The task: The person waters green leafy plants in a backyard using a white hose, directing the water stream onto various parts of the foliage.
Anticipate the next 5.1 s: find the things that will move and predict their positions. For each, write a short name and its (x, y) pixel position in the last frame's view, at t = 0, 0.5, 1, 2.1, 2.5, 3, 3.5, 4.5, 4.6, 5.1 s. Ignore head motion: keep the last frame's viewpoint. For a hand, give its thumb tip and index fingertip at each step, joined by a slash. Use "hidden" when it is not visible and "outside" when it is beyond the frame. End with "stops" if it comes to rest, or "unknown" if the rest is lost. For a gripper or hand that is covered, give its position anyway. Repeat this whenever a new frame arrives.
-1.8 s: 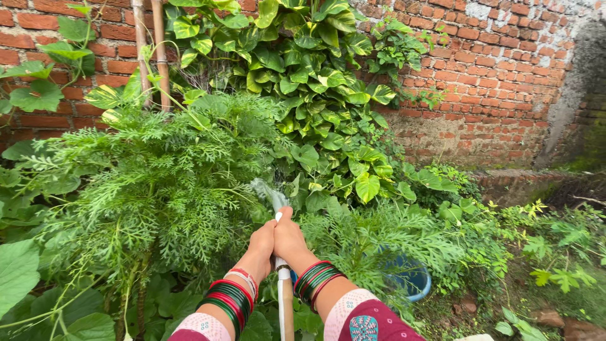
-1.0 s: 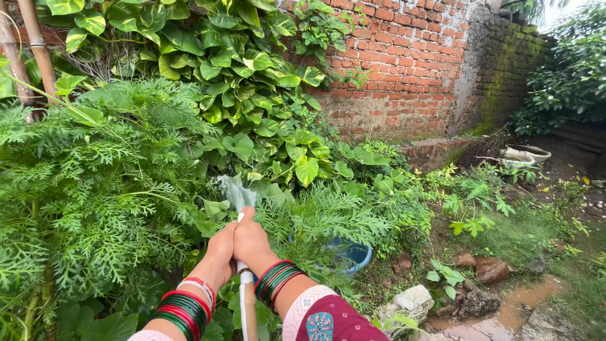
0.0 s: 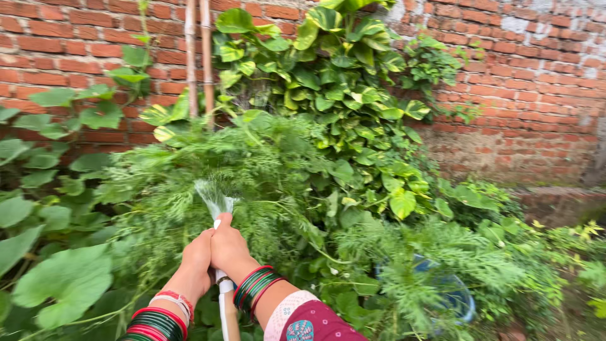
garden hose with white nozzle: (223, 279) (152, 277) (134, 253) (128, 215) (107, 198) (102, 206) (109, 209) (105, 222) (107, 223) (107, 231)
left hand: (212, 228)/(223, 232) (130, 233)/(150, 237) (121, 214)/(136, 226) (123, 195)/(134, 210) (117, 199)/(124, 213) (112, 212)/(119, 224) (112, 213)/(120, 218) (115, 220)/(113, 222) (116, 226)/(116, 222) (116, 234)/(113, 232)
right hand: (211, 236)/(225, 219) (138, 231)/(153, 220) (121, 212)/(124, 203) (120, 218)/(130, 213) (104, 213)/(123, 200) (98, 223)/(117, 208) (112, 218)/(119, 212) (103, 233)/(127, 215) (104, 233)/(121, 215) (107, 246)/(122, 224)

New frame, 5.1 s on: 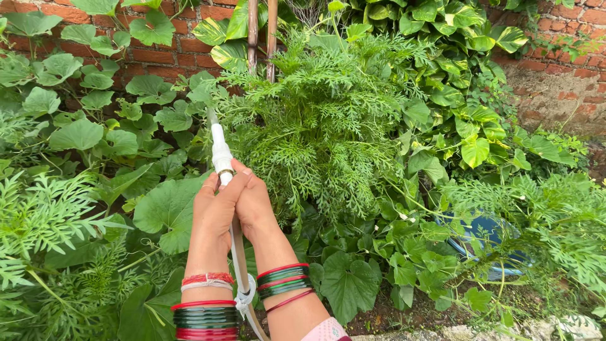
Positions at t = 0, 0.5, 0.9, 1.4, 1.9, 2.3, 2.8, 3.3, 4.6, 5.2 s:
garden hose with white nozzle: (224, 168) (228, 172) (226, 174) (227, 175) (230, 179) (226, 182) (223, 185) (223, 188) (186, 198) (205, 191)
left hand: (246, 173)/(230, 169) (245, 181)/(235, 174) (244, 182)/(223, 180) (246, 183)/(232, 180) (250, 186)/(235, 182) (249, 189)/(225, 187) (246, 192)/(227, 188) (246, 195)/(229, 190) (211, 205)/(184, 207) (225, 199)/(201, 199)
right hand: (224, 184)/(231, 160) (227, 190)/(233, 168) (228, 189)/(233, 169) (227, 193)/(233, 170) (231, 196)/(237, 174) (229, 201)/(234, 178) (227, 204)/(232, 180) (227, 206)/(230, 183) (190, 218)/(195, 195) (207, 210)/(211, 188)

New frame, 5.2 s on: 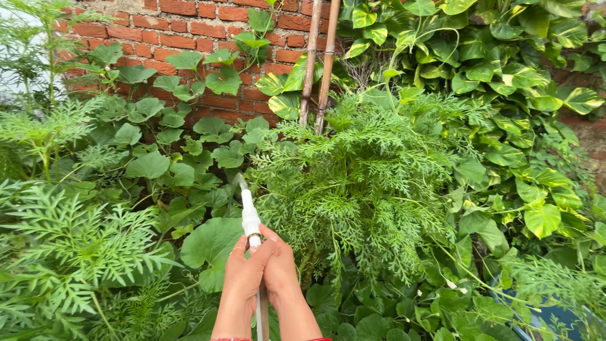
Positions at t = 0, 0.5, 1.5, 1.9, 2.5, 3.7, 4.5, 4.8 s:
garden hose with white nozzle: (253, 230) (258, 226) (268, 230) (273, 234) (279, 247) (290, 256) (308, 257) (313, 256)
left hand: (272, 241)/(248, 237) (277, 238)/(260, 232) (285, 242)/(267, 235) (292, 245)/(282, 238) (308, 256)/(291, 250) (323, 272)/(286, 258) (343, 276)/(309, 259) (345, 273)/(309, 260)
right hand: (253, 249)/(258, 227) (258, 245)/(265, 223) (267, 247)/(273, 226) (272, 250)/(278, 227) (281, 262)/(282, 237) (292, 274)/(293, 246) (311, 277)/(313, 250) (316, 276)/(317, 248)

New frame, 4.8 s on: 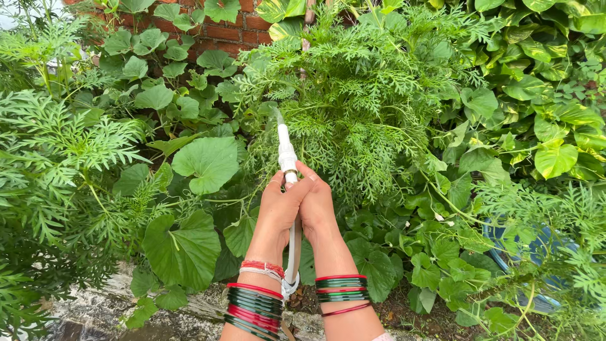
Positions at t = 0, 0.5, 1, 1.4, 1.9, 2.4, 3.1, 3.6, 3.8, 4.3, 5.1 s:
garden hose with white nozzle: (289, 167) (293, 166) (298, 166) (302, 165) (303, 165) (303, 166) (314, 163) (324, 162) (327, 162) (331, 165) (336, 165)
left hand: (311, 180)/(287, 172) (315, 179)/(293, 170) (320, 180)/(297, 171) (323, 179)/(297, 172) (324, 179)/(300, 170) (326, 180)/(305, 171) (335, 179)/(310, 169) (345, 176)/(325, 166) (348, 176)/(330, 166) (353, 180)/(334, 169) (357, 179)/(335, 169)
right hand: (290, 185)/(296, 162) (292, 184)/(300, 162) (298, 184)/(305, 162) (301, 183)/(308, 162) (302, 183)/(309, 161) (302, 186)/(309, 163) (311, 182)/(319, 161) (320, 180)/(327, 158) (323, 179)/(329, 159) (326, 183)/(333, 162) (334, 183)/(340, 163)

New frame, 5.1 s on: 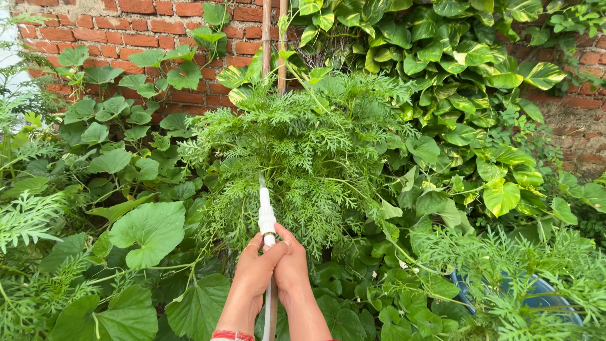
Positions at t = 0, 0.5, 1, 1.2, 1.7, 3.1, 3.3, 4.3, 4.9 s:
garden hose with white nozzle: (268, 228) (276, 227) (274, 227) (276, 227) (284, 230) (357, 235) (359, 235) (353, 247) (350, 249)
left hand: (285, 243)/(268, 233) (294, 242)/(280, 232) (293, 239)/(276, 227) (293, 236)/(275, 218) (294, 247)/(279, 223) (356, 250)/(352, 230) (358, 250)/(356, 230) (353, 257)/(348, 245) (353, 259)/(346, 248)
right hand: (267, 248)/(275, 225) (275, 247)/(282, 224) (281, 241)/(280, 223) (278, 243)/(282, 224) (285, 256)/(290, 228) (349, 256)/(362, 234) (352, 256)/(365, 235) (351, 263)/(358, 246) (349, 264)/(353, 248)

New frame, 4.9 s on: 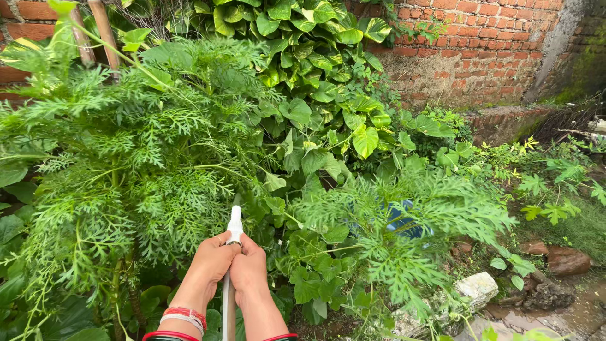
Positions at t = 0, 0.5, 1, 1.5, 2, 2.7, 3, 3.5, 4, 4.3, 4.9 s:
garden hose with white nozzle: (234, 236) (231, 243) (236, 252) (241, 266) (268, 263) (285, 269) (285, 271) (283, 273) (278, 279) (277, 284) (274, 291)
left hand: (238, 246)/(231, 234) (237, 253)/(235, 239) (245, 264)/(237, 248) (255, 275)/(242, 258) (284, 273)/(263, 255) (301, 280)/(277, 263) (301, 285)/(278, 264) (298, 288)/(280, 266) (292, 294)/(282, 273) (288, 299)/(274, 276) (283, 307)/(271, 284)
right hand: (234, 253)/(237, 233) (231, 261)/(234, 240) (243, 269)/(241, 250) (249, 282)/(247, 261) (276, 281)/(275, 257) (294, 287)/(289, 265) (296, 290)/(290, 266) (294, 293)/(291, 268) (285, 300)/(286, 275) (281, 305)/(283, 279) (276, 312)/(277, 285)

